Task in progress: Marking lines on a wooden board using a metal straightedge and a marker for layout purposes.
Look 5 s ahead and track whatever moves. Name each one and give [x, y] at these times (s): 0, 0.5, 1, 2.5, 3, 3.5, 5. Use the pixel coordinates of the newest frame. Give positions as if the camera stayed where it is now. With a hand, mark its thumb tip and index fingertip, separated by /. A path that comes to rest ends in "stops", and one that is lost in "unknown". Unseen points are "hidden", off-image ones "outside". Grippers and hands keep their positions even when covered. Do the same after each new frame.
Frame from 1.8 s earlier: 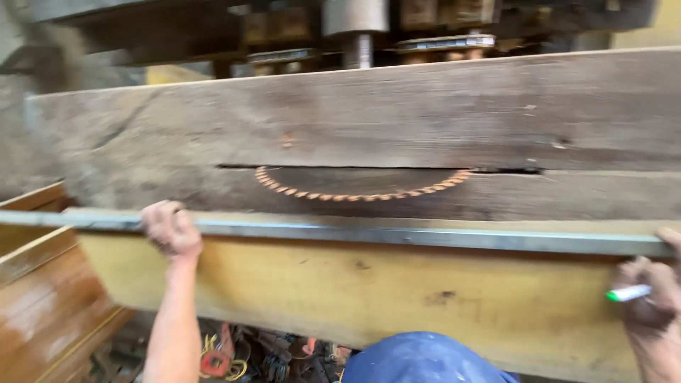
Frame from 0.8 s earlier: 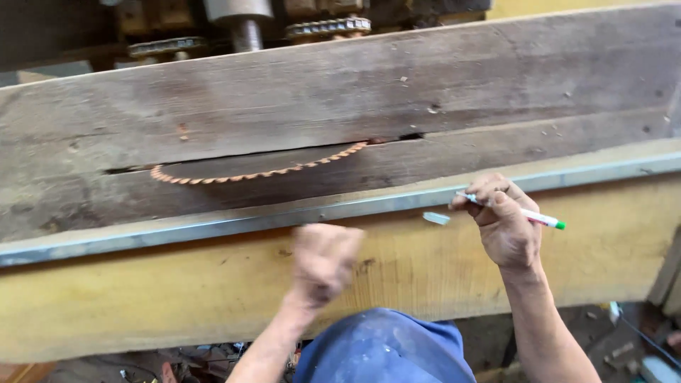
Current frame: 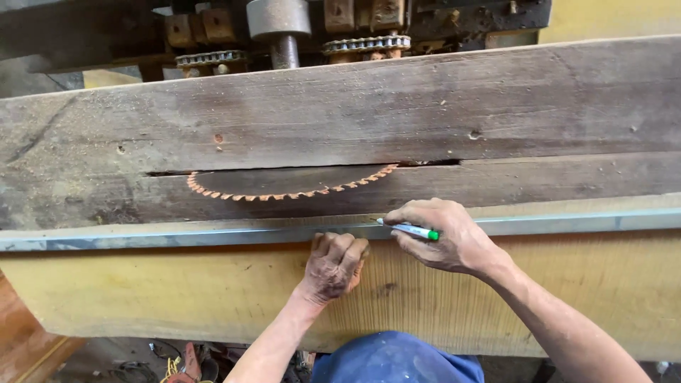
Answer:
long metal straightedge: [298, 233] [301, 234] [319, 234] [319, 227] [266, 240] [248, 251] [258, 313]
white marker with green end: [410, 229] [476, 234] [635, 229] hidden [331, 249] [198, 234] outside
left hand: [362, 252]/[366, 243] [365, 255]/[368, 244] [370, 254]/[368, 243] [365, 253]/[372, 248] [292, 271]/[294, 263] [277, 269]/[281, 265] outside/[308, 365]
right hand: [398, 234]/[387, 224] [464, 238]/[449, 231] [613, 232]/[591, 220] unknown

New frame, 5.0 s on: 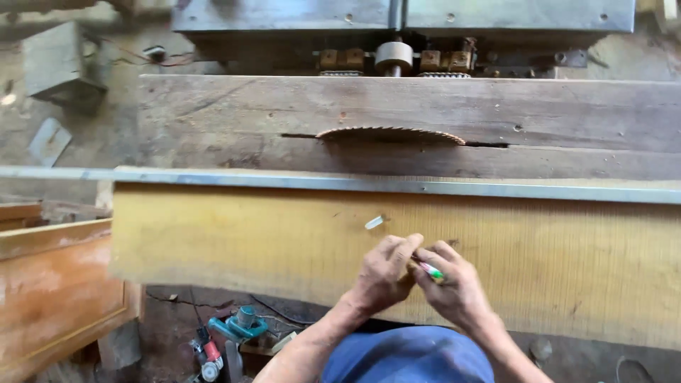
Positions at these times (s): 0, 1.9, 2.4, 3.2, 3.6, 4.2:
long metal straightedge: [383, 185] hidden hidden [319, 160] [357, 177] [357, 229]
white marker with green end: [428, 268] [157, 152] [105, 166] [213, 180] [204, 191] [203, 221]
left hand: [417, 263]/[412, 234] [167, 147]/[169, 150] [109, 165]/[107, 165] [220, 181]/[217, 166] [209, 187]/[206, 175] [210, 216]/[212, 201]

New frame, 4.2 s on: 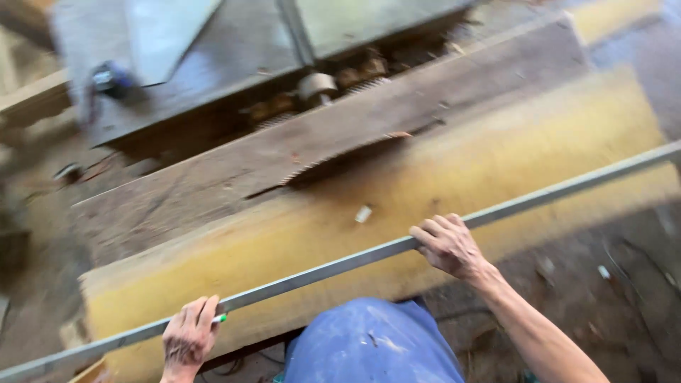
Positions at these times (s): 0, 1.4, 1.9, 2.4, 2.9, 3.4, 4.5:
long metal straightedge: [367, 256] [376, 287] [375, 288] [373, 289] [375, 286] [370, 287] [377, 285]
white marker with green end: [216, 319] [259, 347] [218, 361] [212, 366] [211, 360] stops
left hand: [221, 311]/[216, 296] [262, 342]/[252, 327] [223, 353]/[215, 344] [213, 356]/[208, 351] [220, 350]/[210, 347] [214, 350]/[211, 339] [215, 350]/[211, 344]
right hand: [421, 245]/[416, 237] [442, 263]/[439, 247] [446, 261]/[443, 242] [446, 254]/[443, 239] [445, 252]/[444, 237] [436, 268]/[437, 253] [438, 266]/[437, 246]

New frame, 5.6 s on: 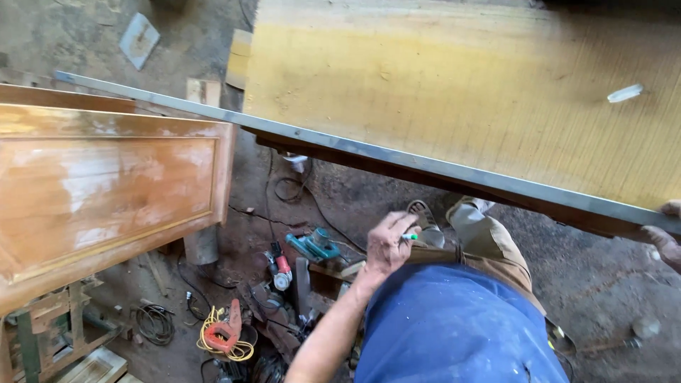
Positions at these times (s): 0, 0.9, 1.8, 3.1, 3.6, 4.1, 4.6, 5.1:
long metal straightedge: hidden [549, 192] [560, 194] [518, 180] [518, 181] [522, 181] [527, 181] [529, 186]
white marker with green end: [406, 236] [350, 170] [350, 169] [408, 185] [243, 136] [317, 155] [433, 194] [228, 141]
left hand: [413, 227]/[413, 216] [369, 161]/[365, 167] [368, 160]/[362, 167] [418, 179]/[419, 177] [242, 130]/[249, 131] [320, 147]/[313, 145] [441, 183]/[443, 177] [232, 134]/[239, 137]

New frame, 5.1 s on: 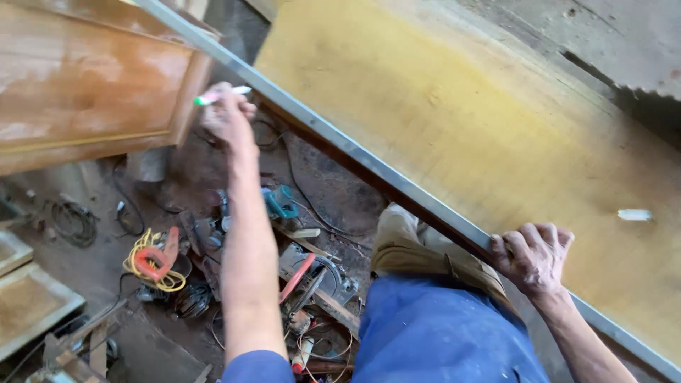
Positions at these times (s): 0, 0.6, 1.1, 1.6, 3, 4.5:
long metal straightedge: [511, 259] [507, 252] [482, 232] [471, 221] [557, 292] [519, 258]
white marker with green end: [222, 96] [469, 259] [545, 325] outside outside outside
left hand: [229, 89]/[236, 95] [479, 257]/[479, 247] [550, 308]/[542, 309] outside outside outside
right hand: [496, 232]/[508, 246] [568, 302]/[574, 298] [651, 355]/[656, 349] outside outside outside

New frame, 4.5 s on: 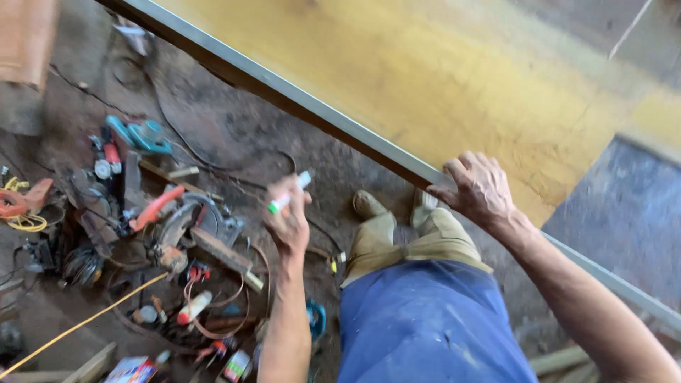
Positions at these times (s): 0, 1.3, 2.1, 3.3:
long metal straightedge: [229, 57] [233, 29] stops
white marker with green end: [289, 193] outside outside hidden
left hand: [295, 187]/[298, 184] outside outside outside
right hand: [432, 190]/[448, 170] outside outside outside

